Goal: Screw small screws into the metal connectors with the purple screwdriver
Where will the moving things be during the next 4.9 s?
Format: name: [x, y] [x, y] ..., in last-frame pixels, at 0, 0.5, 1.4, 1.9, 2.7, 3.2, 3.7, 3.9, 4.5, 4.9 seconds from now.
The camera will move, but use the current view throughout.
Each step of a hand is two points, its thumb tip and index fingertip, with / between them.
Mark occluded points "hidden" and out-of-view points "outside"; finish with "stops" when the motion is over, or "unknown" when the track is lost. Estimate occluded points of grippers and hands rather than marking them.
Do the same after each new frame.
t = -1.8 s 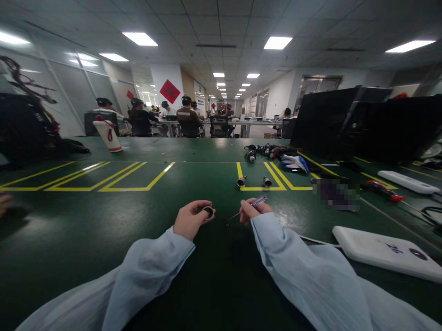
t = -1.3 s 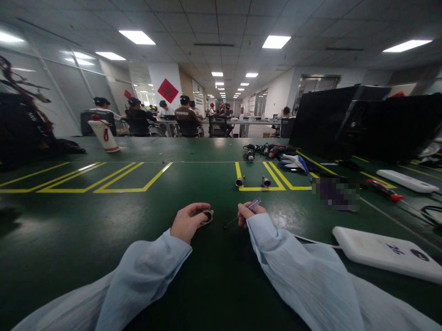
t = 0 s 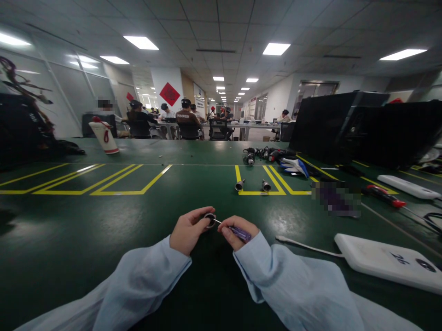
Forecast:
purple screwdriver: [234, 231] [232, 236] [236, 239] [236, 240] [232, 246] [232, 244] [238, 230] [238, 233] [234, 242] [234, 243]
right hand: [223, 229]/[218, 232] [222, 233]/[217, 235] [224, 237]/[220, 242] [224, 237]/[220, 241] [223, 243]/[217, 244] [222, 242]/[215, 244] [227, 230]/[223, 228] [225, 232]/[221, 233] [223, 240]/[218, 242] [224, 241]/[218, 243]

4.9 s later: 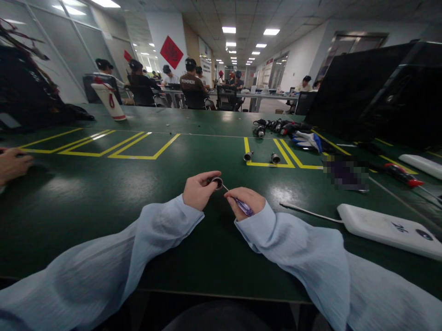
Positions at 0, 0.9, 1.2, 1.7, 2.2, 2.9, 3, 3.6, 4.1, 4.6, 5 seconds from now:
purple screwdriver: [239, 201] [259, 181] [257, 181] [254, 182] [251, 182] [255, 184] [254, 184] [258, 183] [246, 188] stops
left hand: [221, 182]/[222, 174] [221, 184]/[223, 178] [223, 190]/[225, 179] [222, 193]/[226, 179] [221, 191]/[226, 178] [222, 191]/[226, 177] [223, 192]/[226, 177] [225, 190]/[224, 177] [224, 192]/[226, 177] stops
right hand: [230, 199]/[224, 200] [251, 173]/[251, 183] [249, 174]/[249, 183] [244, 175]/[245, 184] [238, 178]/[240, 187] [250, 173]/[251, 186] [249, 174]/[250, 185] [246, 175]/[247, 188] [234, 185]/[233, 192] stops

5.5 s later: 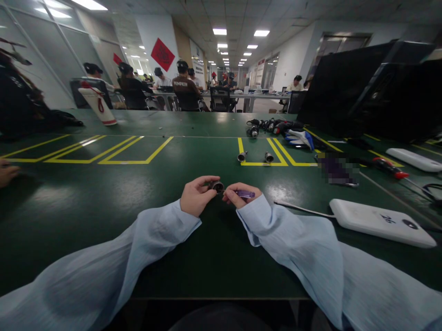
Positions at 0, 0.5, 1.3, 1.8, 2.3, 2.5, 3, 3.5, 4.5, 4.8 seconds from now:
purple screwdriver: [239, 193] [239, 194] [239, 194] [236, 199] [235, 200] [234, 201] [255, 182] [250, 182] [243, 191] [240, 194]
right hand: [226, 191]/[224, 196] [227, 191]/[224, 195] [227, 191]/[224, 195] [225, 196]/[221, 201] [225, 197]/[220, 201] [224, 198]/[220, 200] [240, 173]/[247, 193] [236, 179]/[245, 195] [231, 188]/[229, 194] [228, 192]/[226, 198]

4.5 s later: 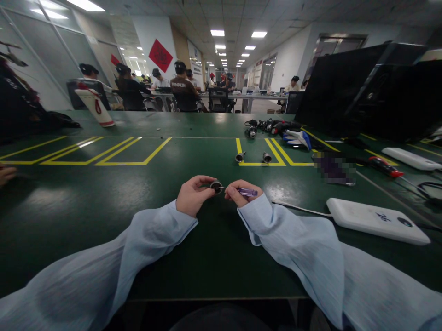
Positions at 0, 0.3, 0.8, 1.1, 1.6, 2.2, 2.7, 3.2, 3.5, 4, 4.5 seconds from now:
round metal connector: [215, 188] [215, 189] [215, 189] [216, 190] [196, 172] [187, 166] [179, 160] [179, 158] [181, 158] [180, 159] [195, 167]
purple screwdriver: [240, 191] [237, 194] [236, 197] [236, 197] [238, 196] [237, 196] [236, 197] [236, 198] [235, 198] [235, 199] [242, 190]
left hand: [219, 191]/[215, 181] [218, 190]/[216, 182] [215, 191]/[218, 182] [215, 191]/[219, 182] [199, 172]/[196, 169] [187, 166]/[184, 164] [180, 160]/[176, 157] [180, 158]/[176, 155] [181, 158]/[178, 156] [181, 159]/[178, 156] [199, 173]/[198, 161]
right hand: [228, 189]/[226, 194] [225, 193]/[223, 198] [223, 195]/[222, 201] [223, 196]/[222, 202] [225, 192]/[224, 200] [225, 194]/[224, 201] [224, 195]/[222, 203] [224, 196]/[222, 203] [224, 197]/[223, 203] [223, 197]/[222, 203] [229, 187]/[227, 193]

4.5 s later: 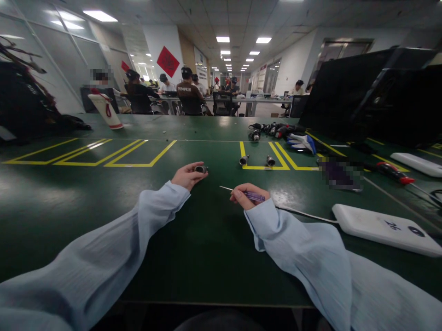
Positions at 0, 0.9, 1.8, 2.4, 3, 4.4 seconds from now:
round metal connector: [200, 170] [219, 190] [217, 190] [214, 192] [214, 195] [214, 198]
left hand: [203, 175]/[203, 164] [226, 199]/[222, 183] [227, 198]/[220, 188] [224, 197]/[217, 194] [222, 198]/[218, 197] [223, 199]/[218, 200]

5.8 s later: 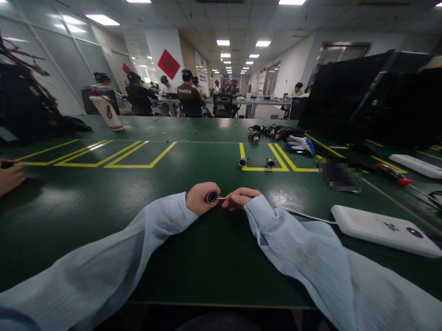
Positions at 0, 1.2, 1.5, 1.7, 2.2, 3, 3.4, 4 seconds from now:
purple screwdriver: [236, 199] [235, 207] [235, 206] [238, 203] [240, 203] [237, 197] [234, 206] [235, 207]
right hand: [231, 197]/[227, 199] [222, 207]/[217, 207] [223, 205]/[218, 207] [226, 200]/[220, 206] [227, 199]/[223, 207] [229, 193]/[224, 198] [223, 204]/[218, 207] [221, 207]/[217, 209]

